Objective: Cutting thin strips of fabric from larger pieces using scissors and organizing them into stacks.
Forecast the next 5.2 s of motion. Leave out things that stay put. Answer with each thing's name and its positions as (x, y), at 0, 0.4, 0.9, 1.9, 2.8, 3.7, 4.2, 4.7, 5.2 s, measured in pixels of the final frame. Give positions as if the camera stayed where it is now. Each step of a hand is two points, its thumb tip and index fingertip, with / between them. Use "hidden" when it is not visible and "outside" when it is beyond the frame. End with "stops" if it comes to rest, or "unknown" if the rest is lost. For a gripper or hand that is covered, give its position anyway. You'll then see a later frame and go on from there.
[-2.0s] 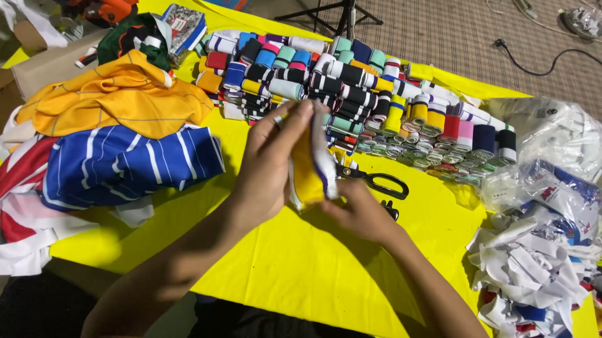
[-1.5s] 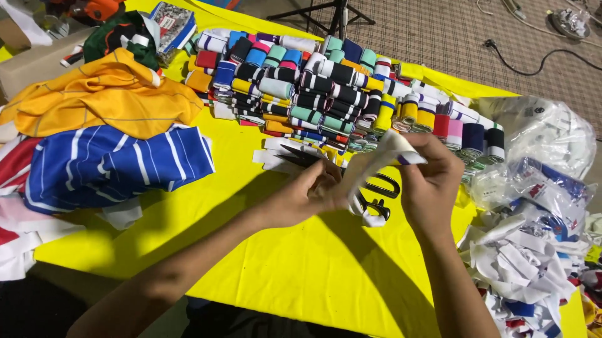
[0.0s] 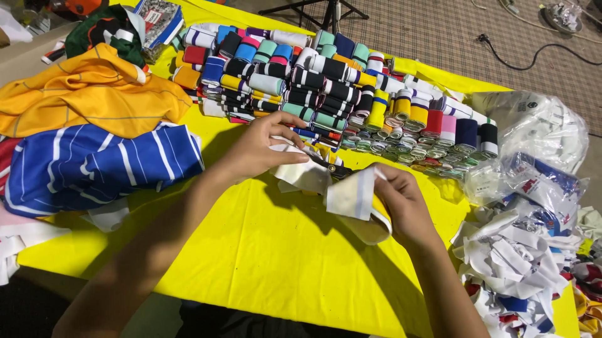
yellow fabric strip with purple and white edging: (352, 195) (331, 206) (329, 196) (317, 194) (323, 189) (324, 187) (322, 153) (322, 163) (294, 155)
left hand: (303, 161)/(303, 123) (321, 184)/(322, 169) (306, 167)/(314, 147) (308, 194)/(324, 149) (318, 176)/(321, 172) (317, 162)/(321, 163) (321, 122)/(322, 121) (313, 103)/(320, 103) (265, 83)/(270, 88)
right hand: (370, 180)/(356, 187) (335, 189)/(334, 201) (337, 180)/(339, 177) (318, 192)/(318, 177) (333, 184)/(333, 177) (324, 194)/(328, 196) (305, 208)/(310, 194) (320, 203)/(311, 189) (308, 233)/(291, 212)

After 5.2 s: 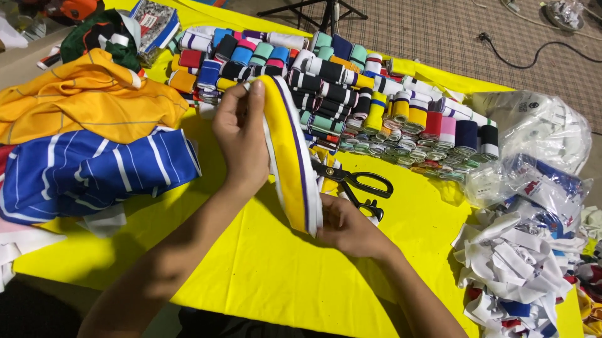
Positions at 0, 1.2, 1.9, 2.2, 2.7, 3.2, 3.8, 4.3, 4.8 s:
yellow fabric strip with purple and white edging: (290, 158) (311, 173) (306, 200) stops
left hand: (259, 86)/(265, 90) (309, 119)/(309, 124) (321, 143)/(323, 144) (323, 151)/(324, 146) (313, 154)/(320, 152) (312, 153)/(321, 155) (319, 160)/(318, 138) (320, 153)/(326, 149) (318, 156)/(328, 143)
right hand: (305, 236)/(288, 216) (313, 248)/(319, 250) (328, 156)/(332, 145) (327, 155)/(331, 151) (327, 162)/(330, 154) (332, 165)/(331, 153) (330, 160)/(331, 154) (337, 154)/(335, 144) (333, 157)/(333, 143)

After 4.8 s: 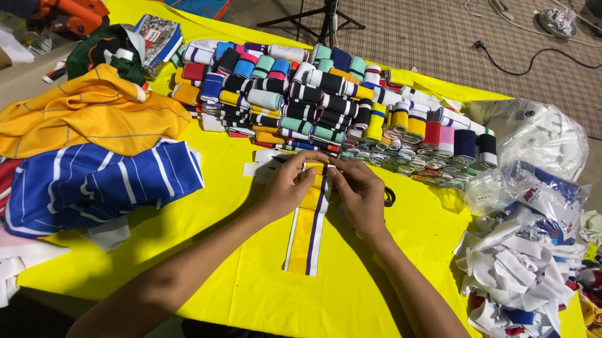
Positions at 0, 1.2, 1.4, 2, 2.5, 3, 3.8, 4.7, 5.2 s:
yellow fabric strip with purple and white edging: (307, 218) (308, 219) (308, 219) (308, 218) (308, 217) (308, 216) (307, 213) (310, 205) (311, 203)
right hand: (331, 171)/(331, 158) (333, 176)/(333, 163) (336, 172)/(334, 161) (337, 177)/(331, 168) (330, 178)/(336, 163) (332, 178)/(335, 168) (325, 178)/(330, 171) (331, 174)/(334, 164) (334, 177)/(331, 168)

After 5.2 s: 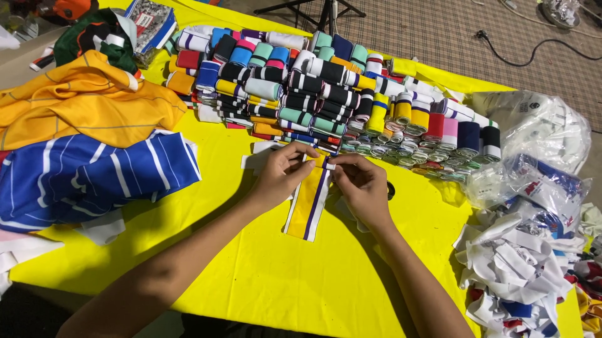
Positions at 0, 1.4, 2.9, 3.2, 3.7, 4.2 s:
yellow fabric strip with purple and white edging: (309, 197) (312, 188) (315, 178) stops

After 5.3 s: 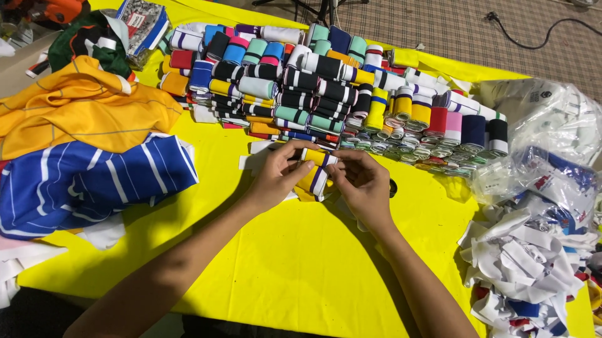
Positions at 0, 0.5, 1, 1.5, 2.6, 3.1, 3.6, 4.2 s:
left hand: (314, 163)/(316, 145) (318, 169)/(320, 150) (321, 169)/(322, 150) (325, 174)/(322, 152) (318, 164)/(323, 148) stops
right hand: (328, 169)/(333, 153) (329, 168)/(335, 155) (332, 167)/(336, 154) (337, 161)/(339, 154) (330, 166)/(334, 158) stops

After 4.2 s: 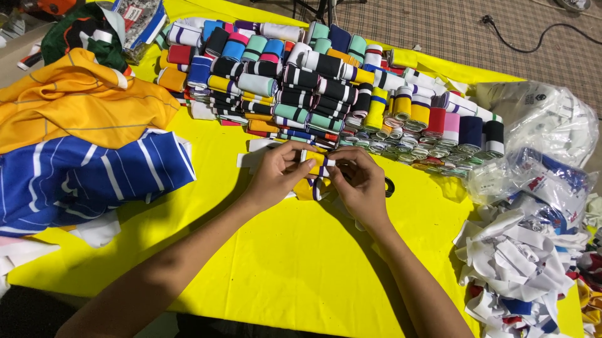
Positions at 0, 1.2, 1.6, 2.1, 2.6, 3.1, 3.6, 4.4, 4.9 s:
yellow fabric strip with purple and white edging: (316, 162) (321, 158) (317, 149) (216, 81) (207, 74) (212, 73) stops
black tailor's scissors: (389, 187) (389, 187) (389, 187) (389, 187) (389, 187) (389, 187) (389, 187) (336, 173) (341, 179)
bunch of yellow and white striped fabric pieces: (305, 190) (305, 190) (305, 190) (305, 190) (305, 190) (305, 190) (305, 190) (296, 174) (275, 167)
left hand: (317, 165)/(317, 151) (316, 169)/(319, 151) (309, 156)/(304, 139) (203, 79)/(196, 73) (188, 70)/(186, 68) (193, 78)/(203, 73) (219, 101)/(226, 108) (297, 175)/(296, 170) (224, 124)/(242, 136)
right hand: (329, 167)/(330, 156) (328, 169)/(335, 152) (326, 162)/(335, 149) (225, 90)/(222, 79) (218, 83)/(215, 73) (218, 85)/(217, 76) (232, 117)/(239, 105) (330, 186)/(341, 173) (341, 188)/(348, 178)

